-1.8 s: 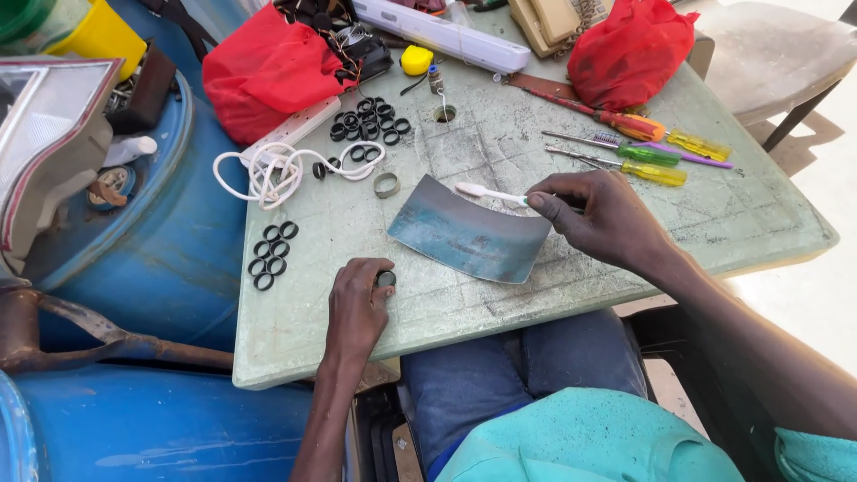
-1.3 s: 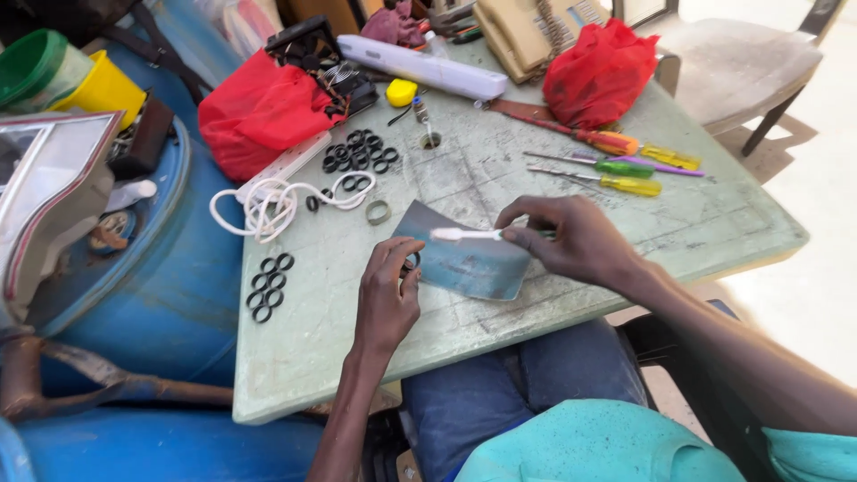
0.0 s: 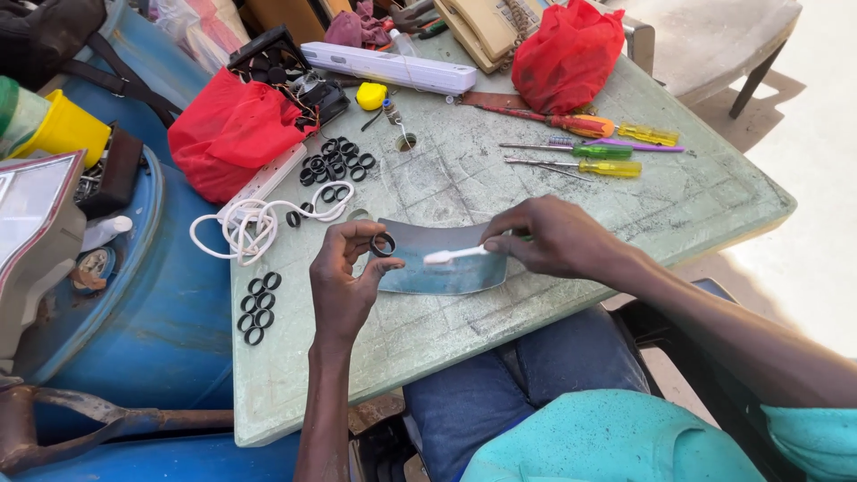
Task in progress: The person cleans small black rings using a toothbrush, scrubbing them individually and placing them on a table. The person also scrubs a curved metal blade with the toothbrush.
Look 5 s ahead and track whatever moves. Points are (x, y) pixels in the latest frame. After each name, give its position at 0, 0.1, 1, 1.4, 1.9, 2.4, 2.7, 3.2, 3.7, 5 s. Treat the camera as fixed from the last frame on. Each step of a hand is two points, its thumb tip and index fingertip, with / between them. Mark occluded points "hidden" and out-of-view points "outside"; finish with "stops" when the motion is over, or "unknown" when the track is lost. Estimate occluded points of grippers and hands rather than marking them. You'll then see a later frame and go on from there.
white and green toothbrush: (475, 250) (477, 230) (463, 261) (461, 211) (446, 239) (452, 226) (450, 230) (452, 236) (462, 249) (447, 242)
small black ring: (383, 244) (382, 242) (407, 252) (393, 241) (396, 246) (396, 245) (397, 240) (406, 243) (411, 254) hidden
left hand: (400, 256)/(375, 228) (392, 252)/(373, 227) (417, 260)/(412, 234) (392, 244)/(397, 228) (403, 252)/(387, 205) (393, 248)/(392, 215) (393, 250)/(390, 208) (405, 249)/(391, 205) (414, 257)/(421, 229) (398, 250)/(404, 245)
right hand: (490, 240)/(478, 241) (491, 222)/(482, 222) (473, 254)/(464, 273) (489, 214)/(472, 205) (466, 231)/(451, 238) (468, 229)/(456, 228) (467, 227)/(454, 233) (471, 230)/(470, 250) (473, 237)/(473, 268) (464, 239)/(455, 239)

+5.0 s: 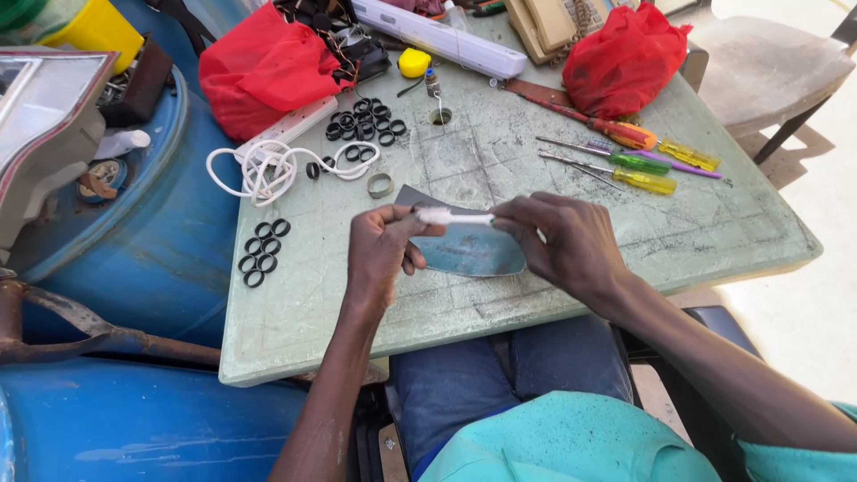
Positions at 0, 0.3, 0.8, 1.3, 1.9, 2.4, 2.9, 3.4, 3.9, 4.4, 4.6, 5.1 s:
white and green toothbrush: (479, 218) (486, 214) (483, 214) (516, 198) (468, 220) (504, 197) (491, 198) (526, 180) (524, 179) (533, 180) (499, 186) (463, 218)
small black ring: hidden (426, 210) (425, 218) (417, 211) (426, 209) (406, 204) (396, 198) (279, 286) (283, 275) stops
small black ring: hidden hidden hidden hidden hidden hidden hidden hidden hidden (403, 143) (410, 178) (413, 199)
left hand: (424, 218)/(429, 216) (446, 220)/(434, 220) (444, 241)/(436, 201) (437, 234)/(420, 195) (432, 228)/(429, 191) (420, 226)/(399, 190) (398, 209)/(394, 189) (292, 293)/(279, 275) (368, 151)/(367, 142) (399, 142)/(402, 150) (400, 173)/(409, 161) (414, 204)/(416, 187)
right hand: (497, 218)/(487, 217) (504, 213)/(496, 210) (504, 211)/(493, 207) (534, 196)/(534, 223) (488, 224)/(468, 219) (522, 200)/(506, 196) (511, 199)/(492, 196) (540, 189)/(534, 191) (539, 187)/(531, 196) (545, 177)/(532, 167) (517, 186)/(506, 175) (477, 217)/(469, 224)

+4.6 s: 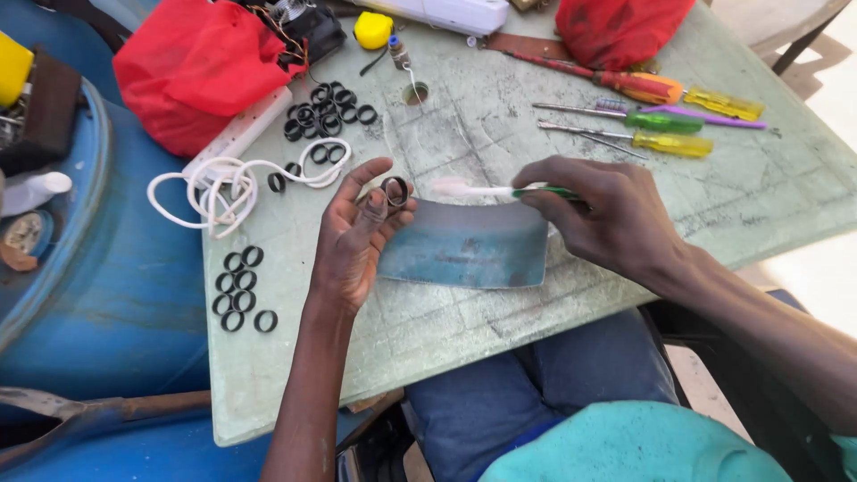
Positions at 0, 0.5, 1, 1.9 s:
white and green toothbrush: (506, 191) (467, 237) (504, 214) (487, 204)
small black ring: (394, 190) (402, 219) (398, 215) (382, 212)
left hand: (380, 191)/(389, 166) (404, 228)/(403, 202) (392, 227)/(394, 197) (375, 222)/(384, 202)
right hand: (529, 188)/(513, 177) (485, 235)/(476, 243) (520, 209)/(510, 245) (510, 211)/(516, 224)

